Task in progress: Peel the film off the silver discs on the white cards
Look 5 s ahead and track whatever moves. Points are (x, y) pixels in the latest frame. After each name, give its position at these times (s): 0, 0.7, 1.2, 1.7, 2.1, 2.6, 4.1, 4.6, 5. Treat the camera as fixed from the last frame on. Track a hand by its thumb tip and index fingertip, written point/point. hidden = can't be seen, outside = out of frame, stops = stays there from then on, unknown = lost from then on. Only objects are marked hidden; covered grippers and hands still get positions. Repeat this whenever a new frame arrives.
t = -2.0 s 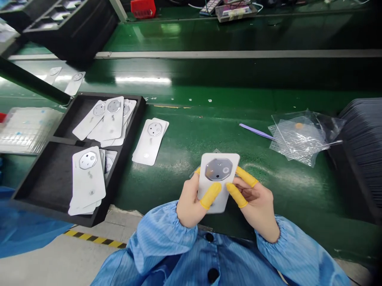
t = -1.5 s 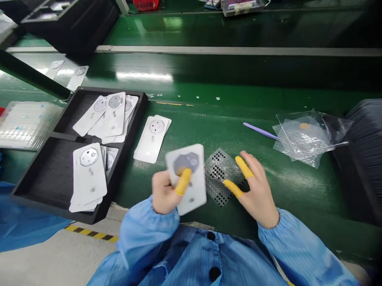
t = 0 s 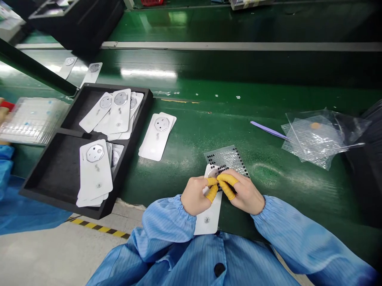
white card with silver disc: (209, 205) (212, 201) (217, 195) (221, 197) (221, 194) (223, 209) (161, 181) (147, 146) (147, 146)
left hand: (216, 188)/(223, 186) (222, 197)/(220, 176) (220, 200)/(224, 193) (225, 198)/(224, 173) (225, 203)/(228, 185) (228, 204)/(230, 182) (181, 154)/(178, 162) (177, 148)/(169, 137) (225, 177)/(213, 163)
right hand: (223, 183)/(217, 180) (226, 191)/(219, 190) (231, 203)/(223, 197) (233, 194)/(225, 183) (232, 198)/(221, 187) (232, 204)/(221, 183) (226, 182)/(227, 160) (235, 176)/(231, 169) (234, 182)/(228, 174)

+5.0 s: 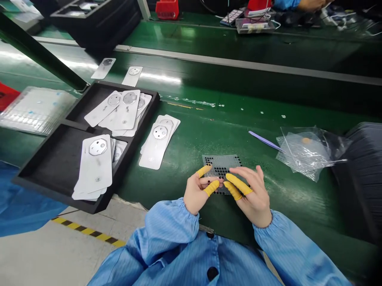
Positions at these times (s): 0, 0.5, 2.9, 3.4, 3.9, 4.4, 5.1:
white card with silver disc: (132, 76) (132, 76) (176, 111) (239, 188) (238, 189) (233, 187) (230, 184)
clear sheet with black dots: (222, 173) (222, 170) (233, 169) stops
left hand: (223, 180)/(212, 167) (226, 186)/(223, 181) (183, 115)/(172, 95) (240, 205)/(235, 176) (240, 208)/(236, 176) (241, 210)/(229, 175) (238, 207)/(235, 178)

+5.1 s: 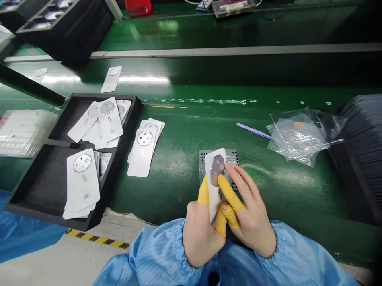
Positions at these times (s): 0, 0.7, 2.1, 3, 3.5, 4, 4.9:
white card with silver disc: (215, 184) (196, 191) (216, 206) (196, 187) (212, 194) (213, 195) (205, 192)
clear sheet with black dots: (220, 165) (220, 165) (225, 164) (215, 172) stops
left hand: (226, 207)/(220, 177) (198, 187)/(196, 182) (221, 185)/(222, 181) (196, 188)/(190, 167) (214, 198)/(209, 174) (215, 200)/(213, 176) (202, 176)/(204, 166)
right hand: (225, 204)/(220, 179) (219, 192)/(220, 170) (226, 185)/(216, 181) (222, 179)/(216, 176) (220, 191)/(208, 184) (218, 203)/(209, 185) (219, 183)/(224, 159)

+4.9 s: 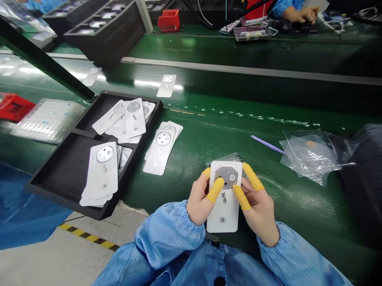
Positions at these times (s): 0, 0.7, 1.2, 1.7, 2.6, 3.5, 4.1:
white card with silver disc: (224, 196) (168, 156) (163, 154) (158, 153) stops
white card with silver disc: (167, 85) (167, 85) (173, 78) (180, 71) (220, 184) (220, 184) hidden
clear sheet with black dots: (227, 159) (227, 159) (227, 159) (227, 159) (237, 187) (235, 194) (234, 191)
left hand: (223, 180)/(223, 171) (170, 144)/(166, 143) unknown
right hand: (235, 190)/(242, 167) (228, 185)/(228, 169) (243, 186)/(238, 174) unknown

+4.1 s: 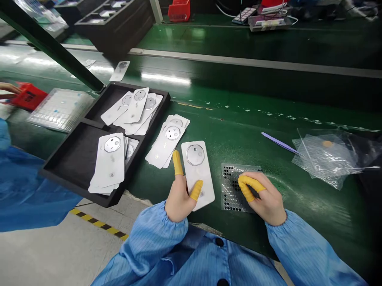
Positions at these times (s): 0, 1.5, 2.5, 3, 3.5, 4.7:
white card with silver disc: hidden (205, 178) (228, 170) (228, 170) (195, 181) (231, 196)
clear sheet with black dots: (241, 188) (247, 184) hidden hidden (235, 186) (235, 186)
right hand: (241, 185)/(237, 180) (258, 180)/(258, 177) unknown

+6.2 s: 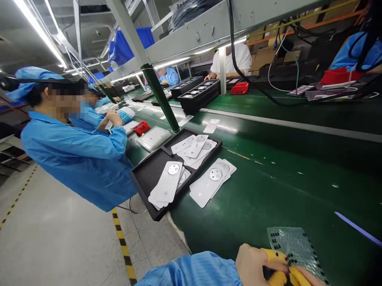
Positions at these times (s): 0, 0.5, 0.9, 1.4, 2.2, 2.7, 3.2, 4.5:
white card with silver disc: (211, 126) (211, 126) (211, 126) (211, 126) (211, 126) (219, 133) (227, 141) (269, 283)
clear sheet with black dots: (294, 254) (293, 257) (299, 255) (309, 261) (314, 252) stops
left hand: (291, 280)/(288, 269) (287, 282)/(288, 270) (285, 276)/(280, 255) (287, 274)/(287, 263) (261, 244)/(254, 212) unknown

